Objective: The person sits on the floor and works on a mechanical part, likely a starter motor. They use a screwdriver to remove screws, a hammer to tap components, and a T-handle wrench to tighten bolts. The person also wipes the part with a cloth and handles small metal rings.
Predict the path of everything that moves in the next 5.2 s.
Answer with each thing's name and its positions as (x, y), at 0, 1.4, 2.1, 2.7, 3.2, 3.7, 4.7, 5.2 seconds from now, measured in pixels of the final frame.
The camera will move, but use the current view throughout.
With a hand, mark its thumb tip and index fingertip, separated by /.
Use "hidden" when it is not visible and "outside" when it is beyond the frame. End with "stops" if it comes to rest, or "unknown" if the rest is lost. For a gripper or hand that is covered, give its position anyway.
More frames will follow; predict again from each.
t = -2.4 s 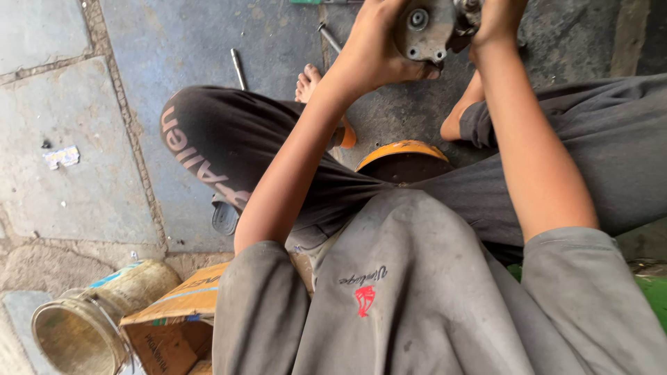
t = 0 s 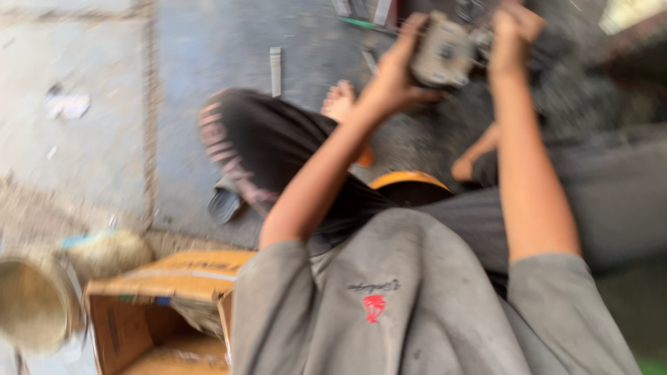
starter motor: (446, 52) (439, 66) stops
thick steel rod with flanged head: (370, 60) (379, 79) (366, 11) (588, 17) (512, 59) (506, 79) (491, 81) (493, 52)
left hand: (450, 93)/(429, 6) (371, 81)/(379, 74) (380, 31)/(377, 23) (524, 69)/(517, 41) (399, 55)/(405, 4) (393, 34)/(405, 16) (406, 39)/outside unknown
right hand: outside/(496, 4) (575, 91)/(588, 64) (652, 146)/outside (487, 66)/(512, 35) (508, 85)/(518, 106) (522, 93)/(515, 122) (536, 62)/(534, 71) unknown

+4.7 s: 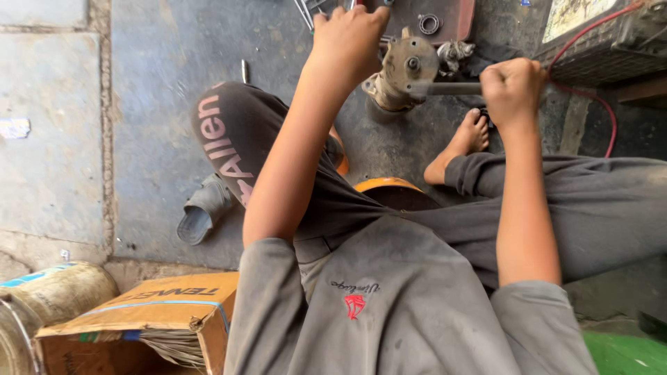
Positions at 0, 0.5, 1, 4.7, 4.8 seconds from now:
thick steel rod with flanged head: (454, 89) (454, 60) (454, 33) (478, 48) (499, 43)

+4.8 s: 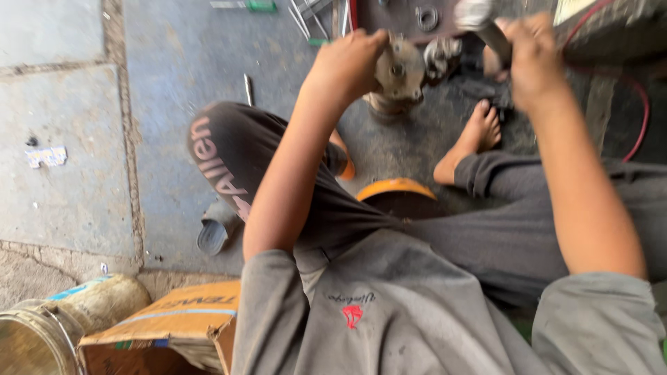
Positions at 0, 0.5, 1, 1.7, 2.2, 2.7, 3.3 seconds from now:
thick steel rod with flanged head: (492, 36) (453, 49) (443, 94) (495, 23) (456, 131) (388, 147) (405, 149)
left hand: (373, 85)/(376, 42) (356, 57)/(363, 24) (352, 53)/(359, 24) (389, 57)/(400, 48) (393, 62)/(400, 61) (401, 132)/(399, 29) (422, 108)/(371, 50)
right hand: (506, 26)/(502, 52) (468, 48)/(478, 67) (477, 56)/(487, 59) (522, 10)/(516, 19) (468, 121)/(484, 120) (395, 169)/(410, 151) (471, 30)/(471, 33)

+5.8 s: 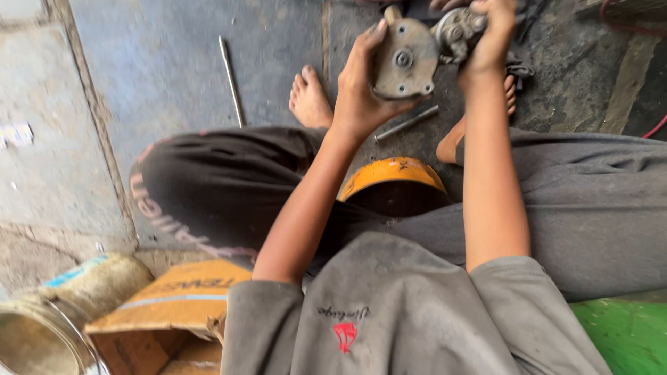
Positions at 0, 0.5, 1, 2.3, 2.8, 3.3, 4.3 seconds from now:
starter motor: (415, 56) (411, 50) (411, 50) (411, 50) (411, 50) (411, 50) (402, 31)
right hand: outside (484, 88)/(494, 44) (410, 217)/(392, 206) (417, 222)/(415, 190) (523, 133)/(541, 102) (432, 86)/(428, 72) (413, 83)/(421, 79)

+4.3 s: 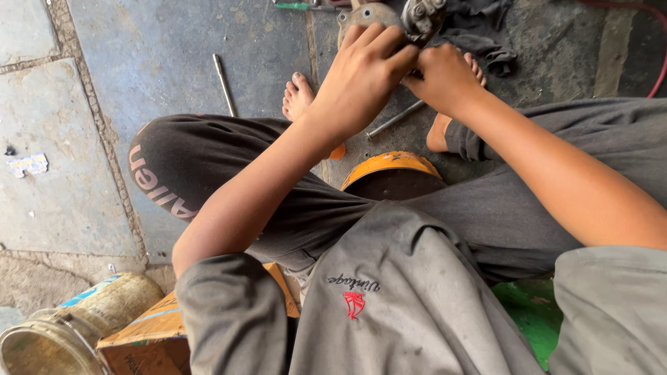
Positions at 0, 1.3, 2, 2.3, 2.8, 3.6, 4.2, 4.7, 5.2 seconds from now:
starter motor: (377, 21) (423, 32) (390, 27) (377, 25) (415, 35) (409, 32) (359, 32) (405, 58) (380, 43)
left hand: (401, 72)/(408, 60) (399, 70)/(406, 56) (404, 62)/(400, 47) (414, 70)/(399, 52) (395, 74)/(409, 59) (391, 70)/(407, 44) (399, 76)/(409, 58) (380, 57)/(399, 41) (371, 18)/outside
right hand: (398, 75)/(406, 71) (412, 86)/(420, 76) (405, 88)/(408, 80) (399, 105)/(396, 88) (403, 100)/(411, 85) (405, 95)/(409, 84) (428, 84)/(434, 73) (413, 76)/(408, 39) (420, 69)/(429, 57)

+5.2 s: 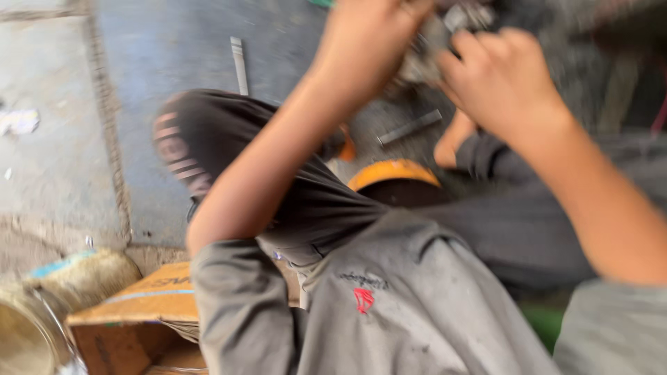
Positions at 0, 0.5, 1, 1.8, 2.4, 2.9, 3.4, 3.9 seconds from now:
long thin bolt: hidden hidden hidden hidden hidden outside outside (407, 30)
left hand: (413, 25)/(429, 4) (424, 11)/outside outside outside (409, 44)/(413, 34) (456, 182)/(464, 170) outside (392, 29)/(389, 34)
right hand: (447, 84)/(459, 73) (455, 61)/(467, 57) (465, 62)/(461, 60) (454, 54)/(455, 54) (455, 61)/(458, 62) outside (512, 203)/(510, 154) (536, 223)/(533, 201)

